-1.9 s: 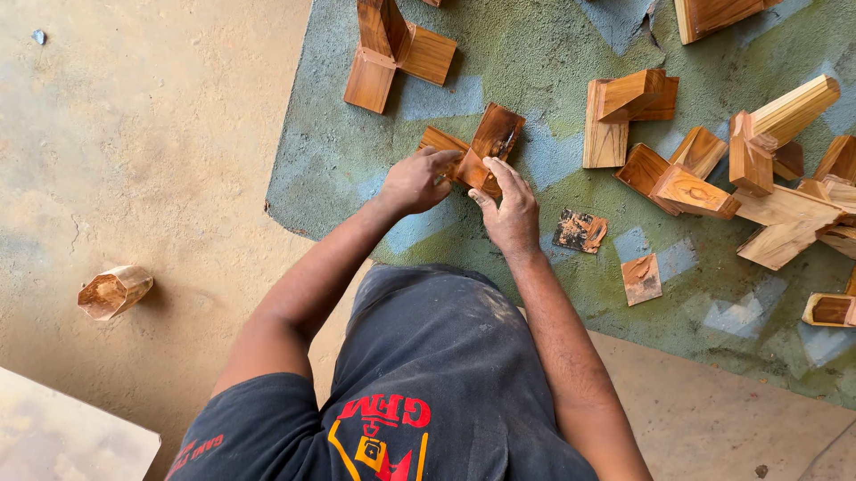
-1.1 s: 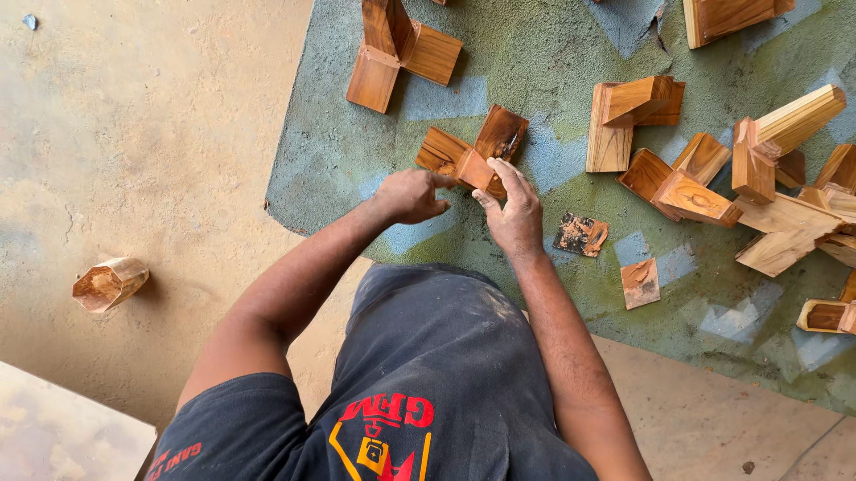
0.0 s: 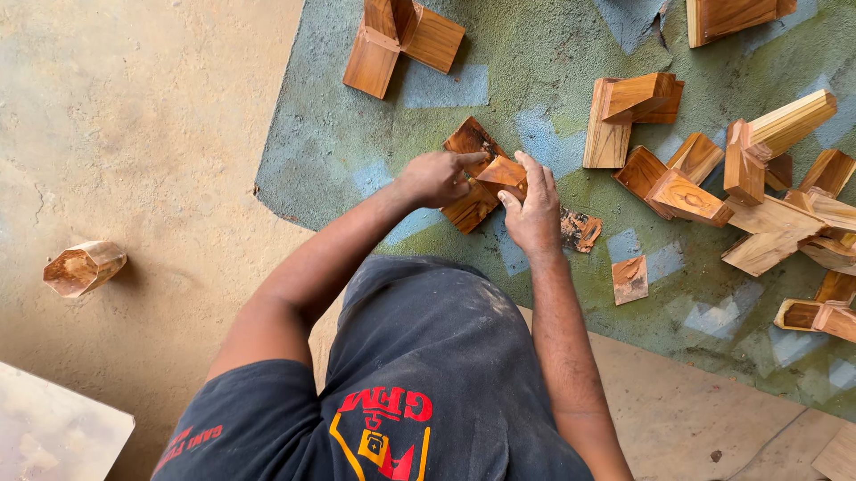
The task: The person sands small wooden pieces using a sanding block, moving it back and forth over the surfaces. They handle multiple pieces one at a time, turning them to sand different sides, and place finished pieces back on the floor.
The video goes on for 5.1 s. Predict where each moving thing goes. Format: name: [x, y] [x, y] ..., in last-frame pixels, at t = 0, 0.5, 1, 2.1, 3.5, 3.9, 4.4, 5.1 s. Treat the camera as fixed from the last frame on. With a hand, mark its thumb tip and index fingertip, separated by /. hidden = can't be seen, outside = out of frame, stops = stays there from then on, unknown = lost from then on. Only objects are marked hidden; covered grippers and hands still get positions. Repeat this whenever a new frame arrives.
wooden furniture leg with L-shaped base: [484, 175] [485, 177] [484, 176] [483, 180] [501, 188] stops
left hand: [468, 188]/[482, 154] [474, 191]/[496, 157] [460, 192]/[483, 164] [463, 200]/[487, 168] [459, 199]/[483, 168] [460, 193]/[479, 160] [467, 231]/[481, 192] [456, 222]/[474, 201]

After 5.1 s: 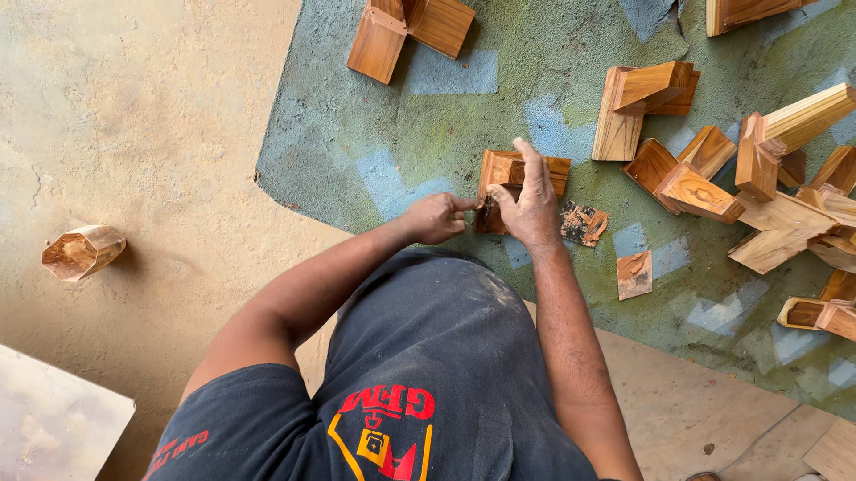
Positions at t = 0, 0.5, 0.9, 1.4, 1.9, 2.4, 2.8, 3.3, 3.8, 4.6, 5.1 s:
wooden furniture leg with L-shaped base: [507, 178] [514, 143] [513, 144] [513, 145] [513, 144] [512, 145] [512, 148] [552, 146] [542, 157] stops
left hand: [459, 213]/[477, 192] [457, 172]/[468, 142] [482, 179]/[493, 142] [469, 173]/[486, 144] [477, 208]/[490, 173] [465, 189]/[484, 168] [470, 165]/[481, 138] [447, 176]/[452, 150] [471, 190]/[493, 172] [474, 170]/[505, 153] [485, 160]/[515, 138]
right hand: [490, 185]/[524, 139] [516, 189]/[516, 152] [518, 189]/[518, 152] [515, 189]/[517, 152] [517, 190]/[517, 153] [515, 191]/[515, 155] [499, 192]/[514, 156] [578, 152]/[598, 144] [575, 169]/[595, 158] [576, 172]/[593, 163] [565, 173]/[584, 163]

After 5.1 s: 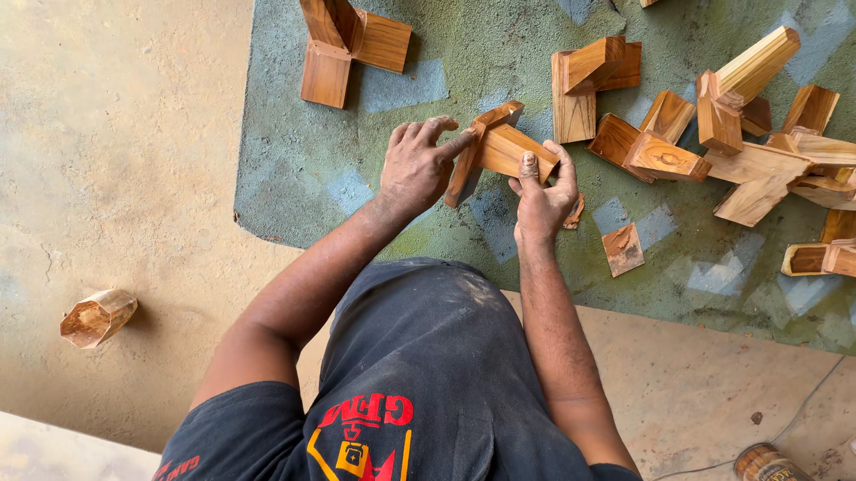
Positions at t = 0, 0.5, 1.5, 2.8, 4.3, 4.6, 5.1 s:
wooden furniture leg with L-shaped base: [499, 150] [504, 148] [485, 187] [465, 151] [465, 158] [463, 159] [468, 172]
left hand: [449, 158]/[472, 132] [453, 164]/[476, 140] [441, 182]/[462, 177] [413, 171]/[426, 139] [419, 183]/[444, 153] [411, 180]/[435, 155] [410, 179]/[417, 142]
right hand: [527, 157]/[544, 144] [535, 157]/[552, 144] [494, 221]/[520, 199] [471, 198]/[455, 173] [458, 208]/[453, 178] [457, 209]/[454, 178] [452, 222]/[482, 172]

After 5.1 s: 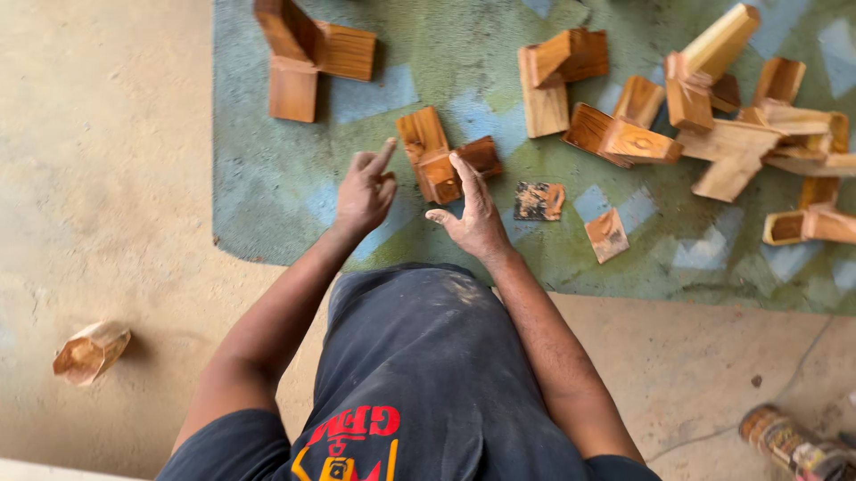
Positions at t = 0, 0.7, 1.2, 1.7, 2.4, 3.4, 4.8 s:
wooden furniture leg with L-shaped base: [440, 160] [440, 160] [440, 160] [451, 157] [454, 198] [446, 210] [443, 216]
square card smeared with tan putty: [606, 235] [600, 244] [499, 227] [405, 226] [396, 217] [405, 212] [385, 226]
left hand: [387, 177]/[390, 139] [379, 220]/[370, 183] [467, 247]/[474, 222] [390, 218]/[394, 210] [375, 211]/[373, 187] [390, 229]/[407, 208] [382, 222]/[396, 202]
right hand: [432, 216]/[456, 163] [590, 257]/[622, 245] [500, 237]/[507, 218] [426, 194]/[459, 141] [470, 155]/[465, 154] [462, 167]/[458, 166] [463, 173]/[457, 170]

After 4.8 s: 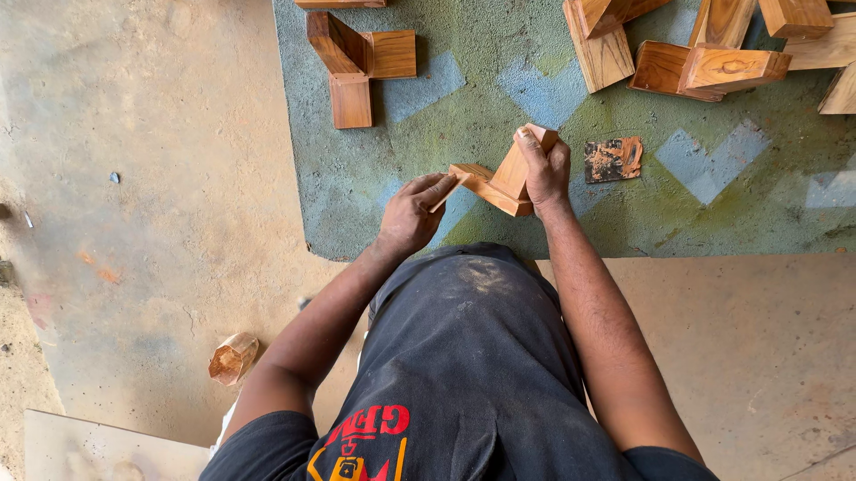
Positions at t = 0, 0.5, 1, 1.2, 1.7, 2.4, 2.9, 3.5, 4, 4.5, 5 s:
wooden furniture leg with L-shaped base: [507, 180] [507, 179] [504, 181] [500, 191] [506, 194] [510, 198] [509, 199] [511, 198] [511, 198] [508, 187] [507, 177]
square card smeared with tan putty: [448, 194] [443, 194] [444, 201] [425, 188] [465, 187] [490, 172] [496, 173] [468, 185] [477, 182] [470, 207] [474, 205]
left hand: [448, 199]/[458, 177] [439, 208]/[453, 187] [439, 207]/[452, 189] [429, 192]/[440, 172] [471, 198]/[479, 188] [484, 190]/[487, 175] [492, 183]/[496, 167] [469, 190]/[478, 188] [473, 186]/[483, 185] [465, 224]/[479, 204] [474, 216]/[487, 197]
right hand: [523, 135]/[517, 135] [524, 133]/[520, 132] [523, 140]/[518, 140] [512, 165]/[511, 159] [515, 187]/[516, 176] [509, 197]/[514, 185] [509, 199]/[512, 188] [511, 196]/[513, 184] [509, 194]/[512, 182] [516, 169]/[517, 164] [519, 153]/[518, 149]

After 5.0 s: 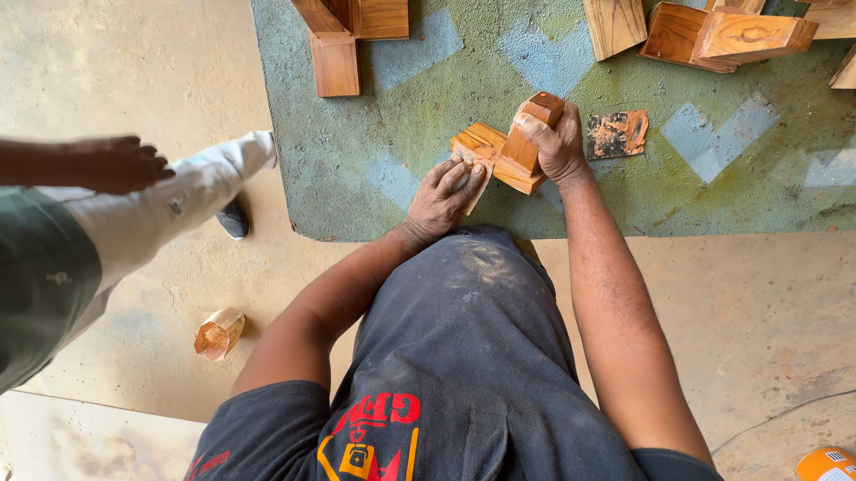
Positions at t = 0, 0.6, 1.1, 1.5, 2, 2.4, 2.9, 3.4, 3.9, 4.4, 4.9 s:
wooden furniture leg with L-shaped base: [512, 151] [516, 150] [514, 154] [516, 151] [514, 157] [509, 172] stops
square card smeared with tan putty: [473, 179] [471, 172] [472, 175] [468, 180] [456, 179] [457, 158] [489, 142] [490, 126] [478, 152] [489, 147] [491, 143]
left hand: [473, 191]/[488, 171] [463, 191]/[475, 165] [472, 192]/[482, 168] [465, 196]/[475, 171] [449, 189]/[464, 168] [456, 167]/[467, 157] [473, 157]/[482, 143] [483, 127]/[493, 128] [465, 158]/[478, 147] [480, 157]/[486, 147] [485, 146]/[491, 137]
right hand: [524, 124]/[522, 119] [527, 122]/[524, 119] [526, 126]/[522, 122] [530, 121]/[527, 118] [525, 136]/[523, 129] [515, 166]/[516, 153] [507, 172]/[511, 160] stops

